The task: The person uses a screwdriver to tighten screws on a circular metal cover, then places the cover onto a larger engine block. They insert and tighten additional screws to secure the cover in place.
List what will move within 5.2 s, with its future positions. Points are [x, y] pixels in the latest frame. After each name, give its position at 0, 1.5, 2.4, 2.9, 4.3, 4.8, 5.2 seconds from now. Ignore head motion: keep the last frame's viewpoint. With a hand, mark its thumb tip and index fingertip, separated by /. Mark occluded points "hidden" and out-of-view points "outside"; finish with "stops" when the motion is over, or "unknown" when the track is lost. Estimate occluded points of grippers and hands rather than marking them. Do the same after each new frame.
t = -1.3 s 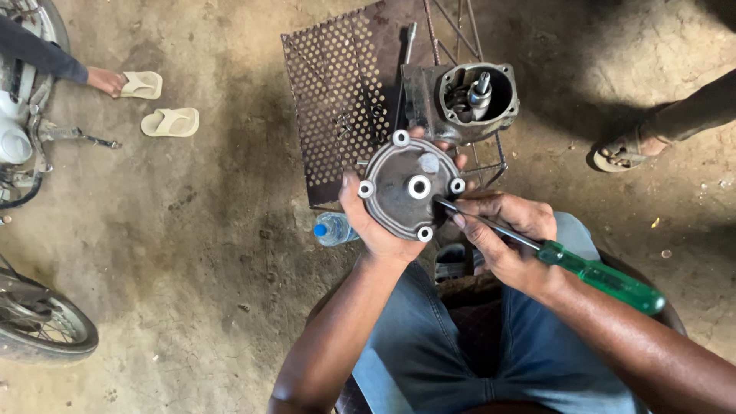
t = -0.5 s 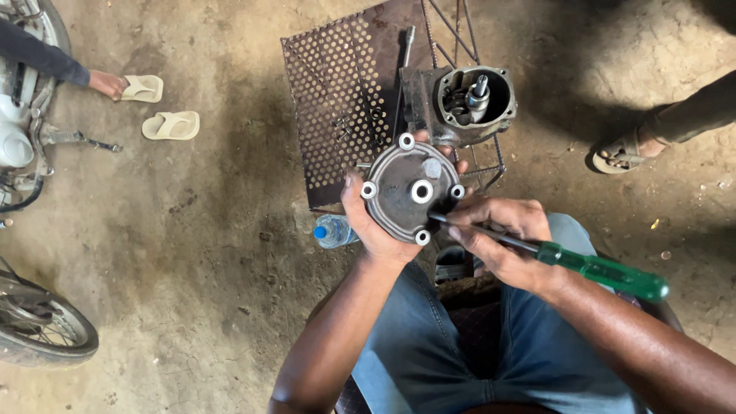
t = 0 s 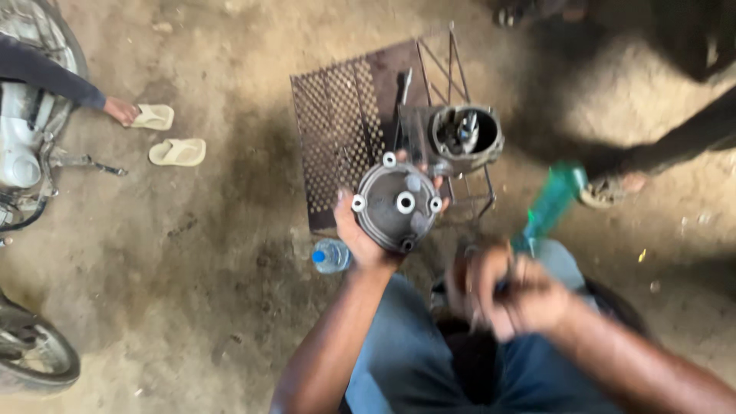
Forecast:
circular metal cover: [398, 205] [476, 207] [493, 193] [495, 205] [434, 226] [404, 219] [402, 216]
green-handled screwdriver: [532, 233] [513, 171] [542, 155] [544, 166] [507, 190] [599, 179] [546, 250]
left hand: [339, 191]/[404, 153] [400, 300]/[397, 292] [398, 348]/[393, 339] [389, 354]/[382, 345] [369, 214]/[434, 184] [340, 209]/[401, 157] [338, 207]/[397, 156]
right hand: [489, 317]/[481, 307] [485, 198]/[491, 202] [512, 180]/[547, 171] [509, 192]/[543, 179] [479, 217]/[486, 223] [564, 178]/[541, 200] [491, 232]/[481, 223]

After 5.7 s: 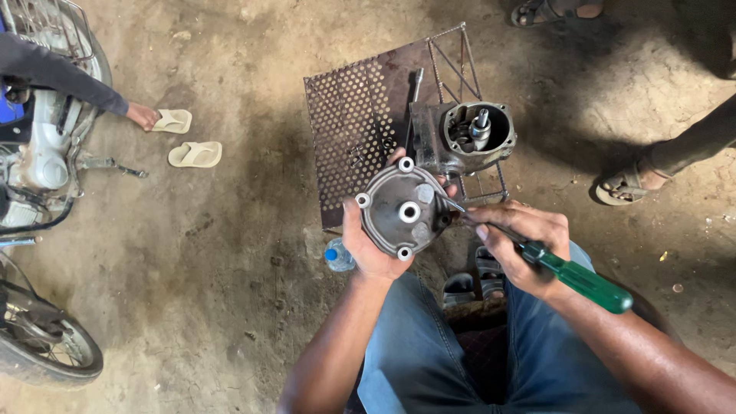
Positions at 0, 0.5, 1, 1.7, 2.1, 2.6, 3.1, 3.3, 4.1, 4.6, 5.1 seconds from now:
circular metal cover: [404, 209] [407, 215] [411, 216] [410, 219] [407, 216] [434, 225] [434, 223] [432, 223] [433, 221] [434, 224] [433, 215]
green-handled screwdriver: [534, 252] [542, 227] [549, 237] [540, 260] [549, 240] [552, 244] [572, 235] [567, 226] [554, 238] [570, 232] [544, 258]
left hand: [342, 201]/[403, 151] [343, 202]/[413, 153] [345, 196]/[422, 157] [342, 193]/[426, 165] [352, 203]/[420, 159] [387, 200]/[448, 174] [407, 220]/[450, 173] [414, 227]/[448, 173] [419, 231]/[438, 173] [424, 235]/[443, 174] [431, 234]/[438, 172]
right hand: [486, 230]/[475, 219] [497, 222]/[479, 214] [496, 233]/[483, 224] [486, 238]/[475, 227] [489, 221]/[484, 207] [491, 223]/[486, 208] [510, 218]/[504, 206] [507, 207]/[499, 197] [496, 215]/[488, 205] [511, 213]/[502, 200] [489, 224]/[487, 211]

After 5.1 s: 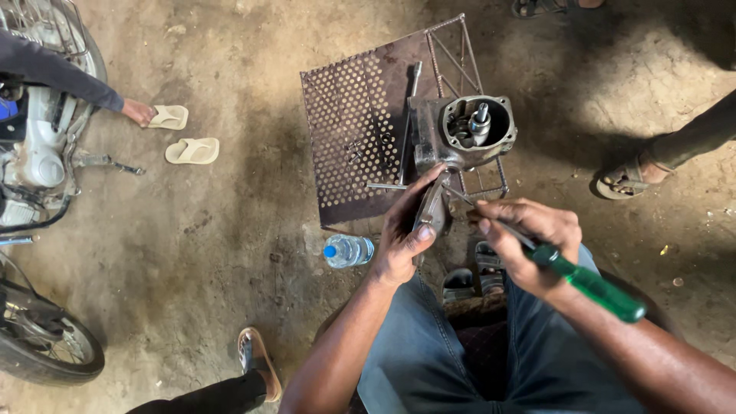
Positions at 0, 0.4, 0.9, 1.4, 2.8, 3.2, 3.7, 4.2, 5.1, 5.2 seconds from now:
circular metal cover: [431, 213] [429, 216] [428, 217] [426, 219] [392, 198] [404, 202] [409, 222] [404, 222] [402, 202] [397, 202]
green-handled screwdriver: [544, 255] [559, 247] [547, 246] [547, 241] [528, 271] [532, 246] [510, 267] [509, 269] [538, 253] [548, 257]
left hand: [430, 231]/[437, 169] [413, 230]/[437, 173] [409, 220]/[438, 170] [399, 214]/[436, 168] [332, 192]/[385, 150] [341, 202]/[403, 148] [360, 212]/[403, 172] [361, 209]/[395, 176] [349, 197]/[396, 166] [343, 192]/[394, 160]
right hand: [489, 220]/[487, 208] [503, 212]/[501, 203] [484, 227]/[478, 214] [486, 223]/[480, 209] [468, 258]/[459, 246] [470, 247]/[463, 240] [453, 270]/[445, 262] [454, 269]/[445, 260] [482, 229]/[479, 215] [494, 233]/[486, 217]

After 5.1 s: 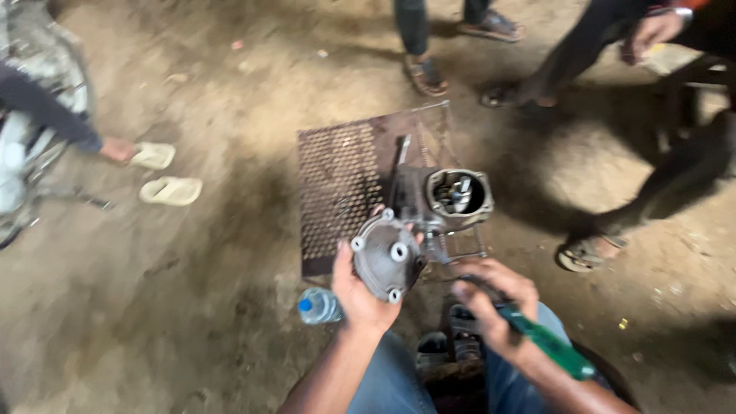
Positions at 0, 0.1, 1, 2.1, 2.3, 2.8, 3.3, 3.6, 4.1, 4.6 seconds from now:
circular metal cover: [388, 255] [384, 255] [394, 255] [406, 256] [404, 258] [401, 255] [407, 262] stops
green-handled screwdriver: [509, 313] [518, 317] [503, 318] [529, 281] [531, 281] [559, 291] [532, 310] [535, 304] [535, 302] [532, 310]
left hand: [339, 246]/[384, 221] [334, 241]/[383, 216] [337, 238]/[401, 214] [348, 234]/[418, 215] [348, 236]/[417, 217] [341, 236]/[413, 214] [347, 236]/[424, 221] [346, 240]/[421, 221] [345, 237]/[421, 218] [348, 234]/[425, 221]
right hand: [460, 287]/[458, 274] [471, 292]/[464, 276] [449, 294]/[441, 285] [470, 281]/[466, 272] [471, 281]/[465, 274] [491, 271]/[489, 262] [465, 288]/[462, 272] [468, 278]/[468, 266] [469, 282]/[466, 265] [462, 281]/[462, 267]

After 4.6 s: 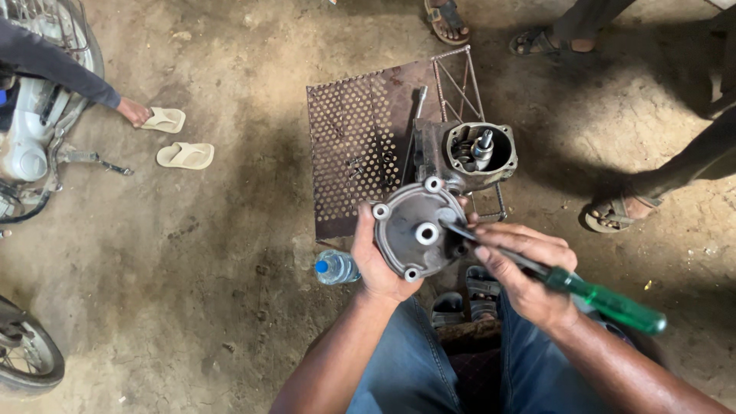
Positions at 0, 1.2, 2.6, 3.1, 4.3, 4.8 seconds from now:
circular metal cover: [421, 230] [416, 232] [432, 248] [420, 243] [420, 233] [410, 233]
green-handled screwdriver: [555, 278] [523, 314] [540, 303] [591, 278] hidden [639, 387]
left hand: [356, 201]/[439, 185] [355, 206]/[434, 189] [384, 215]/[438, 211] [372, 224]/[421, 206] [395, 220]/[431, 199] [376, 221]/[421, 195]
right hand: [479, 248]/[478, 234] [469, 269]/[463, 256] [485, 256]/[479, 245] [531, 238]/[514, 232] [614, 397]/[591, 331] [588, 362]/[561, 337]

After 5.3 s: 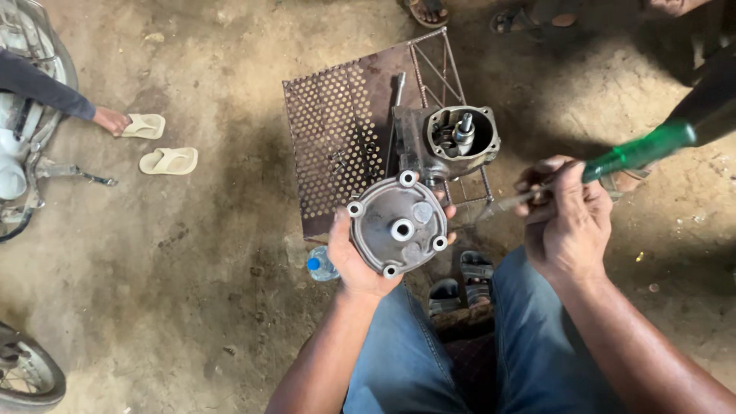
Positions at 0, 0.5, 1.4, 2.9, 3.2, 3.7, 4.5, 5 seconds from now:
circular metal cover: [398, 225] [389, 222] [400, 230] [417, 222] [418, 220] [414, 217] [418, 220] [419, 221]
green-handled screwdriver: [589, 173] [545, 223] [534, 220] [557, 229] [552, 227] [538, 237] [537, 223] [548, 214]
left hand: [337, 206]/[414, 179] [323, 205]/[400, 172] [342, 210]/[405, 191] [418, 254]/[422, 187] [416, 252]/[421, 187] [418, 246]/[416, 183] [419, 251]/[417, 186] [419, 255]/[421, 188]
right hand: [577, 167]/[550, 170] [508, 217]/[502, 203] [505, 210]/[497, 209] [518, 214]/[512, 212] [517, 213]/[514, 214] [504, 226]/[496, 229] [510, 214]/[508, 222] [516, 208]/[521, 208]

